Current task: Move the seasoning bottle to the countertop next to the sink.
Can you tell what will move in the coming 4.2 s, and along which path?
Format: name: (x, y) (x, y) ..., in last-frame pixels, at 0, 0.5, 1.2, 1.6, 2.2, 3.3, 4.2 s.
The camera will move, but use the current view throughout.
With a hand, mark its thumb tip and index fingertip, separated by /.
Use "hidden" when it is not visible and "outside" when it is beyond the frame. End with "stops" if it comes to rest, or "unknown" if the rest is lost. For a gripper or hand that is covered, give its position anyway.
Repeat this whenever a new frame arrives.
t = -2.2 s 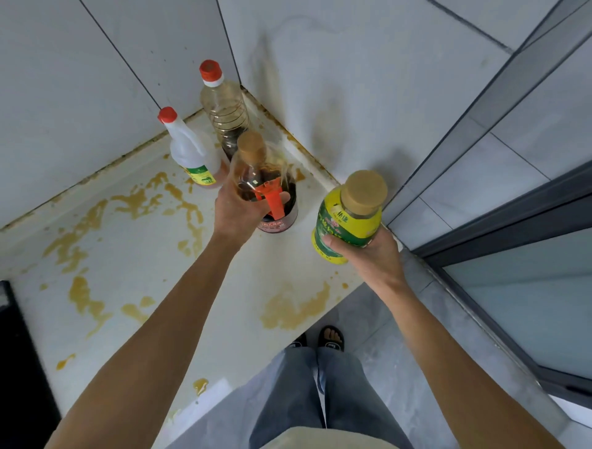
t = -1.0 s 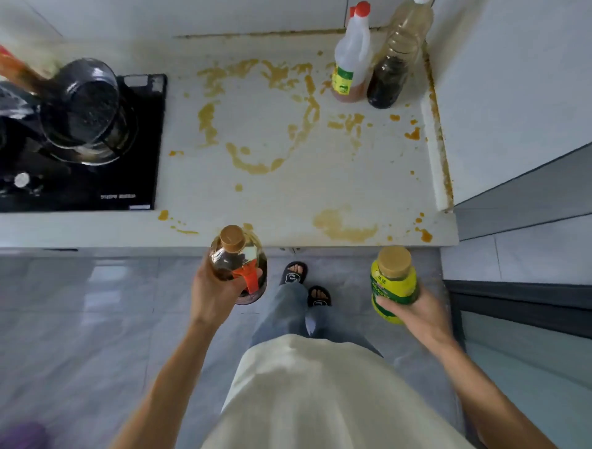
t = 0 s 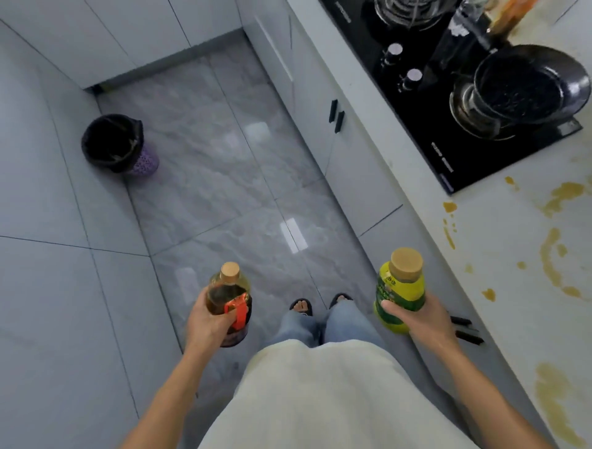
dark sauce bottle with tan cap and red handle: (229, 304) (213, 216) (164, 167) (143, 83) (128, 27) outside outside
yellow bottle with green label and tan cap: (401, 291) (382, 219) (295, 106) (304, 100) (261, 10) outside outside
left hand: (237, 311)/(225, 286) (224, 221)/(204, 204) (176, 173)/(156, 156) (151, 90)/(135, 75) (135, 33)/(121, 18) outside outside
right hand: (383, 305)/(394, 292) (360, 213)/(371, 203) (263, 82)/(270, 71) (266, 68)/(277, 65) outside outside outside

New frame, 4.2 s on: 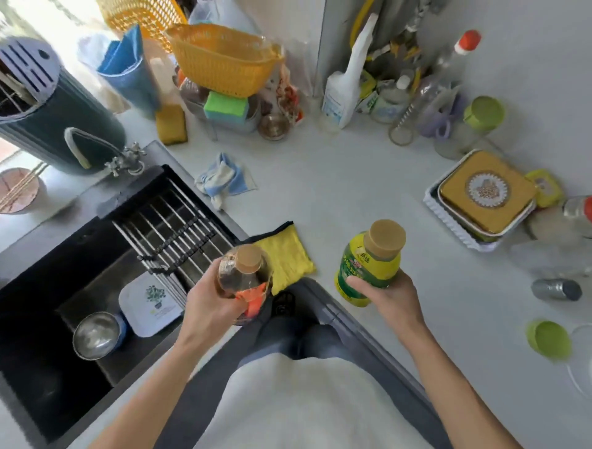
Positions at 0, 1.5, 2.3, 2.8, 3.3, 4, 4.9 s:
dark sauce bottle with tan cap and red handle: (245, 280) (336, 129) (337, 135) (337, 135) hidden hidden hidden
yellow bottle with green label and tan cap: (368, 264) (376, 153) (358, 144) (358, 144) (358, 144) hidden hidden
left hand: (259, 298)/(244, 263) (348, 144)/(329, 118) (269, 303)/(275, 304) (318, 334)/(315, 340) outside outside outside
right hand: (352, 281)/(361, 270) (359, 160)/(382, 145) (380, 322)/(374, 316) outside outside outside outside

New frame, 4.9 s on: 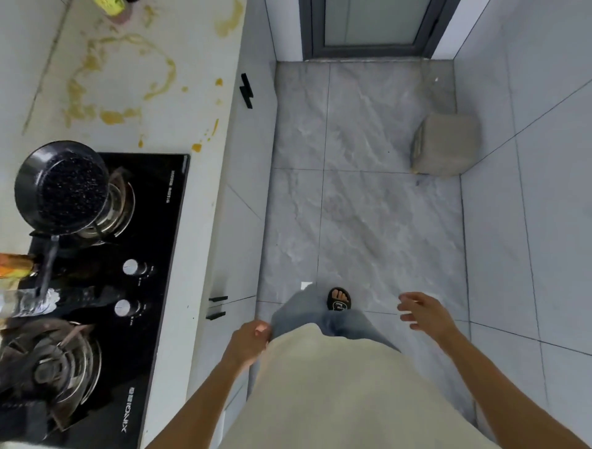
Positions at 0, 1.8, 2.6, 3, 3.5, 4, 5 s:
white plastic jug with red cap: (115, 8) (115, 8) (115, 8) (115, 8) (115, 8) outside (164, 22)
left hand: (265, 332)/(269, 340) (268, 126)/(273, 125) (237, 57)/(242, 51) (208, 33)/(208, 28) outside/(93, 2) outside outside/(155, 8)
right hand: (406, 304)/(401, 304) (312, 10)/(309, 14) outside outside outside outside outside

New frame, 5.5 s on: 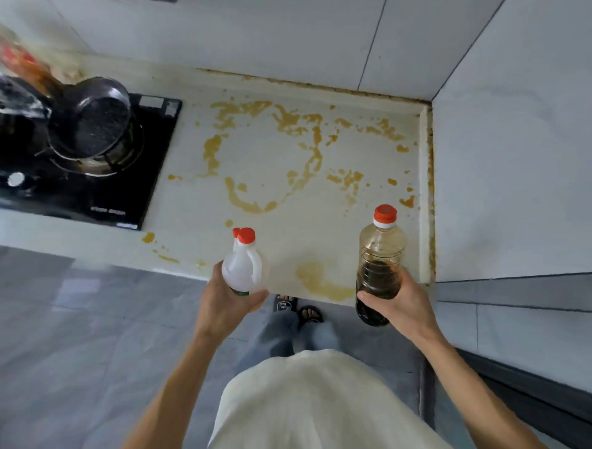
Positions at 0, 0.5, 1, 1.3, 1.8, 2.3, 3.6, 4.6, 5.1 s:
white plastic jug with red cap: (243, 265) (172, 426) outside outside outside outside outside outside outside
tall clear red-capped bottle of dark liquid: (379, 267) (258, 281) (151, 327) (138, 312) (11, 290) outside outside outside outside
left hand: (267, 293)/(236, 265) (207, 436)/(183, 430) outside outside outside outside outside outside outside
right hand: (358, 297)/(374, 272) (251, 331)/(253, 290) (141, 380)/(135, 339) (120, 360)/(117, 322) outside outside outside outside outside

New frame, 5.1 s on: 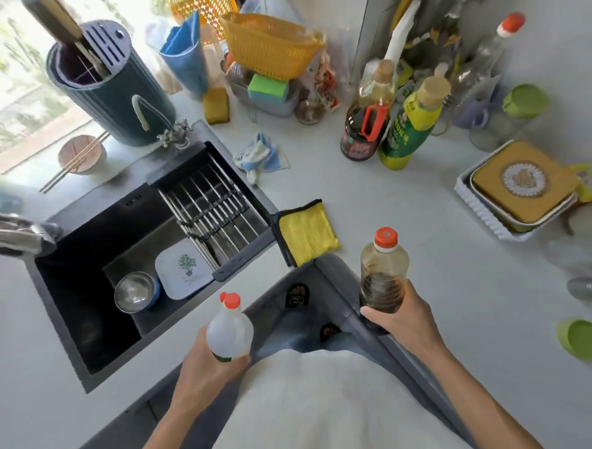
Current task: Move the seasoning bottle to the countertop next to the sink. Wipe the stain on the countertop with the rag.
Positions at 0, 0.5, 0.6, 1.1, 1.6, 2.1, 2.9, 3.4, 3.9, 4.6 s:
white plastic jug with red cap: (229, 330) (315, 205) (337, 189) (384, 155) (380, 158) stops
tall clear red-capped bottle of dark liquid: (382, 277) (421, 253) (428, 232) (441, 169) (442, 172) stops
yellow rag with black trim: (305, 232) (305, 232) (305, 232) (305, 232) (305, 232) (305, 232) (305, 232) (318, 225) (387, 307) outside
left hand: (250, 359)/(225, 330) (323, 240)/(309, 202) (344, 222)/(330, 185) (389, 184)/(379, 146) (384, 185)/(372, 146) (281, 239)/(286, 228) (279, 268)/(267, 245) (271, 259)/(270, 246) (279, 294)/(290, 293) (377, 393)/(367, 401)
right hand: (362, 312)/(383, 287) (386, 274)/(411, 260) (392, 253)/(419, 240) (403, 183)/(432, 176) (403, 184)/(440, 176) (357, 257)/(358, 237) (288, 245)/(296, 218) (323, 221)/(323, 231) (390, 304)/(388, 308) outside

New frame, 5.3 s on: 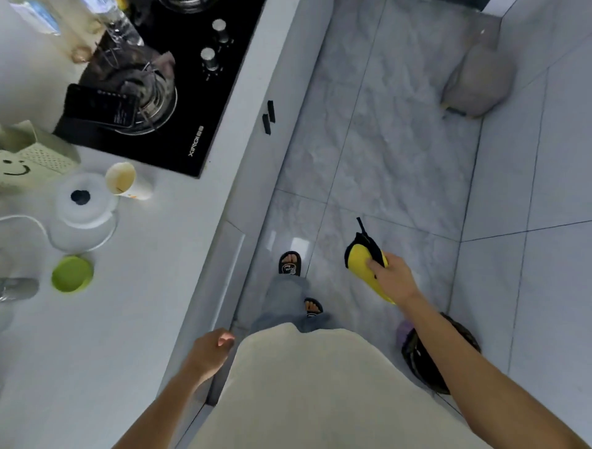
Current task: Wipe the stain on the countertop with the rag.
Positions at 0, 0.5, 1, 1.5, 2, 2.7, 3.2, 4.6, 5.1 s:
yellow rag with black trim: (367, 265) (392, 255) (433, 159) (409, 46) (441, 48) outside outside outside outside
left hand: (230, 342)/(235, 344) (276, 193)/(279, 203) (310, 139)/(312, 146) (294, 123)/(297, 128) outside/(333, 11) outside/(333, 7) outside outside outside
right hand: (369, 263)/(374, 274) (396, 254)/(395, 261) (434, 165)/(441, 167) (414, 44)/(420, 51) (443, 49)/(445, 56) outside outside outside outside

